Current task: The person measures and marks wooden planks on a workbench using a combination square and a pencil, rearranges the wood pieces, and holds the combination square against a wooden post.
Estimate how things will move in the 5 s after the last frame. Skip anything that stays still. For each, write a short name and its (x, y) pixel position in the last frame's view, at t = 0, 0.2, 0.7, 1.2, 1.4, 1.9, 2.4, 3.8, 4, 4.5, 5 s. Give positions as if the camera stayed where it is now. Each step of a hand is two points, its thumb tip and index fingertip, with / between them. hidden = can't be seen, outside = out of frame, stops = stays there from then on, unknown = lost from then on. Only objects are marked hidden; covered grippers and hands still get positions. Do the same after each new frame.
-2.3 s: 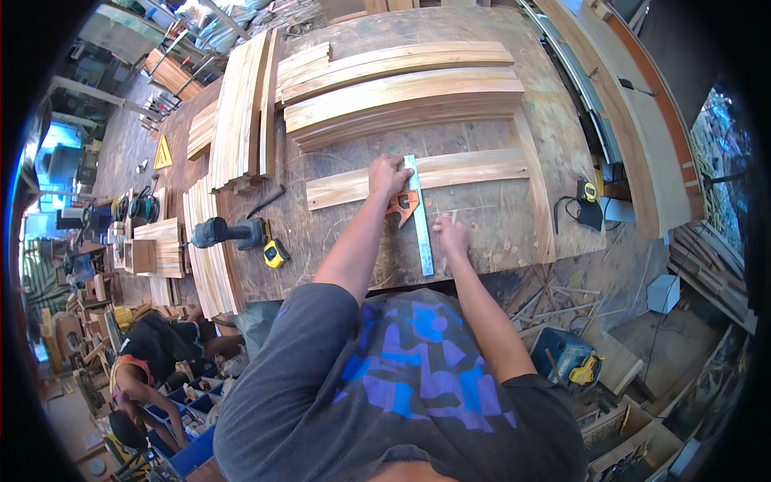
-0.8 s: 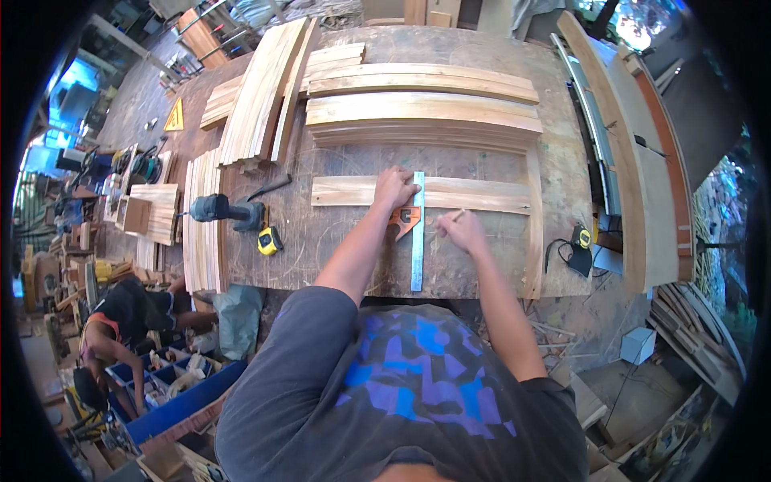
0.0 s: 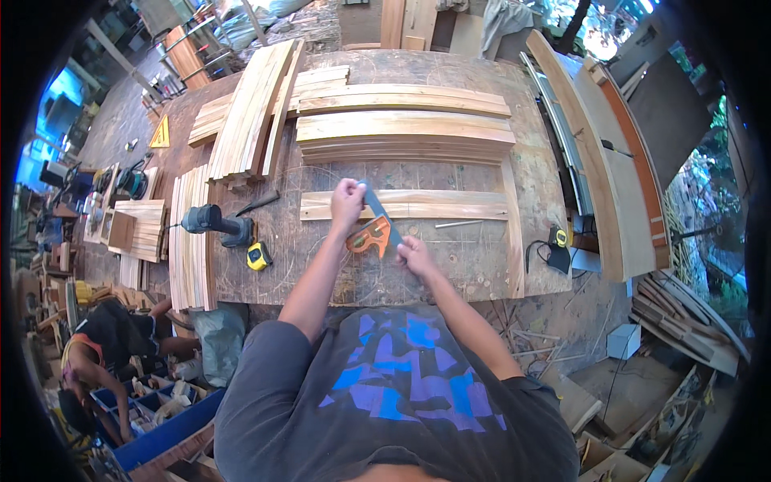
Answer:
combination square with orange head: (378, 229) (405, 243) (426, 249) stops
light wooden plank: (404, 196) (404, 196) (390, 198) (392, 146) (395, 116) (399, 118) (397, 116) (389, 109) stops
left hand: (364, 186)/(362, 188) (321, 200)/(311, 197) (296, 204)/(290, 206) (281, 147)/(275, 150) (289, 119)/(280, 122) (277, 107)/(280, 108) (288, 99)/(297, 100) (267, 123)/(243, 117) (270, 125)/(244, 121) (268, 132)/(246, 128) (342, 257)/(330, 243)
right hand: (396, 246)/(395, 246) (425, 238)/(430, 240) (472, 207)/(473, 191) (483, 166)/(486, 148) (483, 136)/(485, 114) (492, 106)/(507, 103) (498, 105)/(496, 102) (502, 209)/(501, 208) (489, 210)/(487, 208) (481, 222)/(481, 219) (478, 256)/(484, 242)

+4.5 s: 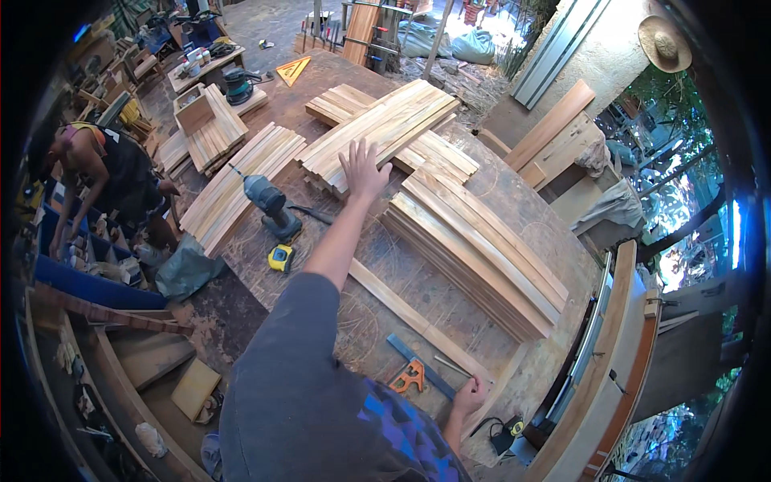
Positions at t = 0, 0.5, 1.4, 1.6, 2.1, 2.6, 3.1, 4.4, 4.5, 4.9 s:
left hand: (385, 170)/(372, 148) (351, 318)/(352, 300) (355, 215)/(353, 182) (355, 215)/(352, 183) (350, 202)/(339, 172) (343, 183)/(326, 158) (339, 176)/(321, 156) (358, 280)/(349, 246) (358, 279)/(350, 246) unknown
right hand: (472, 379)/(474, 376) (448, 401)/(462, 394) (450, 399)/(464, 394) (449, 400)/(463, 395) (450, 401)/(464, 395) (450, 400)/(464, 395) (445, 401)/(461, 396) stops

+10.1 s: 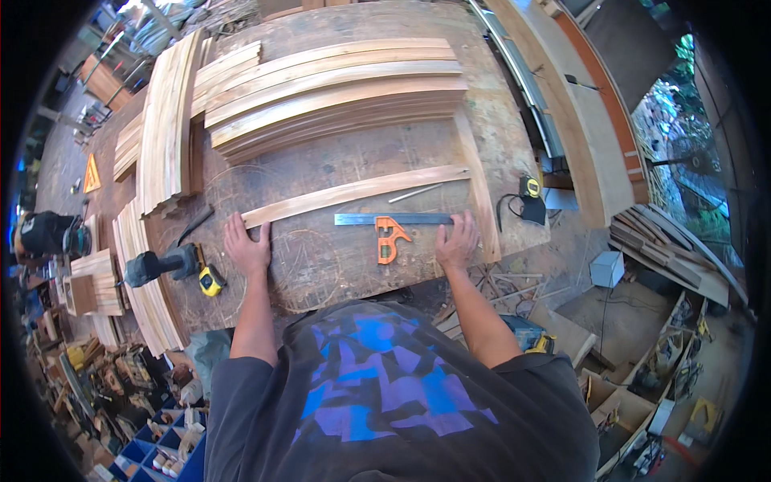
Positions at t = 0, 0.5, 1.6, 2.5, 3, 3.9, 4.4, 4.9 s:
left hand: (267, 223)/(237, 212) (268, 222)/(238, 212) (268, 222)/(239, 211) (267, 221)/(238, 211) (308, 364)/(305, 363) (330, 352)/(330, 350) (284, 303)/(282, 301) (325, 215)/(324, 212)
right hand: (443, 228)/(456, 216) (446, 227)/(458, 215) (450, 227)/(457, 211) (448, 220)/(448, 203) (441, 202)/(439, 192) (429, 210)/(427, 205) stops

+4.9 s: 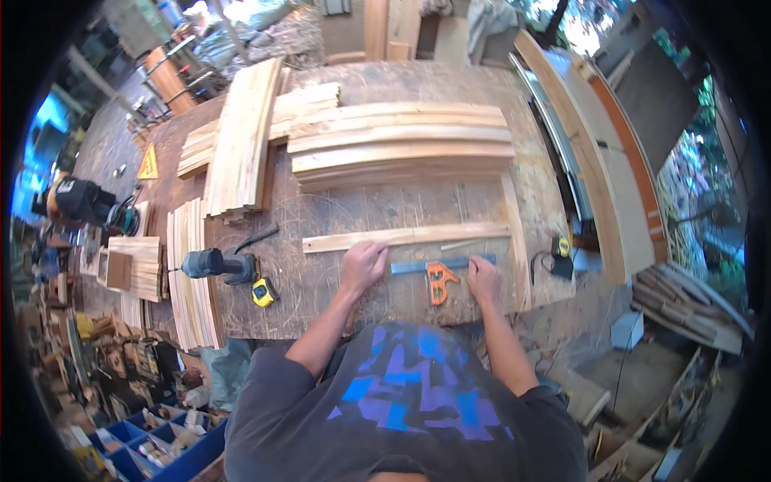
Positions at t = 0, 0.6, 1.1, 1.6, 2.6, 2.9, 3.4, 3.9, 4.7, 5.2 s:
combination square with orange head: (438, 271) (440, 273) (447, 276) (476, 269) (479, 266) (484, 263) (497, 275) (488, 264) (513, 273) (556, 221)
light wooden plank: (401, 134) (401, 134) (401, 134) (401, 134) (401, 134) (401, 134) (395, 136) (408, 137) (462, 185) (460, 145)
left hand: (385, 251)/(385, 248) (401, 276)/(402, 258) (411, 280)/(407, 281) (429, 283)/(428, 281) (436, 282)/(437, 288) (431, 256)/(429, 261) (282, 139)/(282, 142) (334, 157)/(327, 139) (413, 283)/(400, 263) (481, 268)/(474, 229)
right hand: (473, 262)/(472, 259) (468, 262)/(467, 257) (448, 294)/(449, 293) (471, 274)/(459, 277) (472, 273)/(462, 274) (474, 271)/(469, 270) (487, 279)/(484, 279) (479, 270)/(477, 270) (501, 280)/(496, 275) (541, 223)/(532, 213)

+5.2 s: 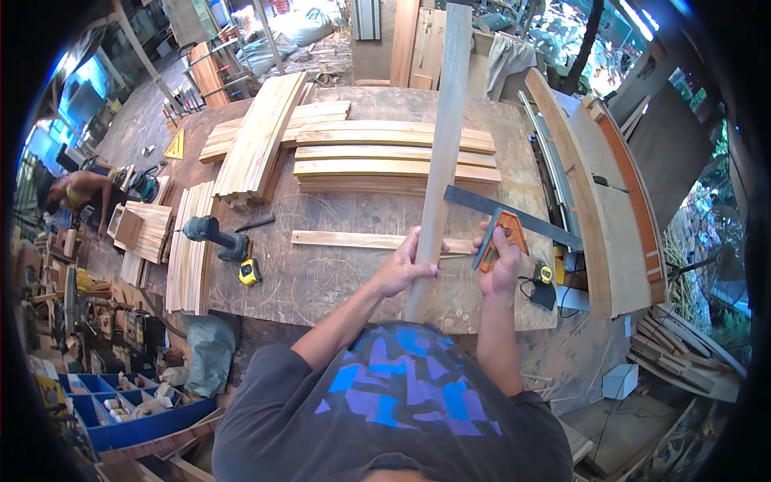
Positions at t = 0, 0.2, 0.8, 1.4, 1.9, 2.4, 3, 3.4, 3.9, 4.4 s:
combination square with orange head: (507, 221) (507, 224) (531, 221) (536, 223) (539, 225) (536, 222) (518, 221) (505, 217) (498, 221) (497, 223)
light wooden plank: (443, 163) (451, 161) (466, 155) (474, 154) (477, 151) (476, 150) (488, 162) (474, 161) (462, 166) (459, 170)
left hand: (437, 268)/(435, 231) (438, 253)/(440, 223) (458, 208)/(461, 195) (459, 203)/(465, 202) (461, 207)/(464, 204) (460, 203)/(464, 205) (469, 209)/(473, 213) (459, 205)/(462, 209) (453, 201)/(463, 203) (452, 202)/(462, 205)
right hand: (501, 229)/(494, 220) (500, 232)/(494, 223) (524, 232)/(519, 224) (525, 235)/(523, 224) (529, 238)/(526, 229) (527, 236)/(526, 229) (503, 232)/(502, 223) (483, 228)/(483, 215) (477, 231)/(478, 215) (476, 232)/(476, 216)

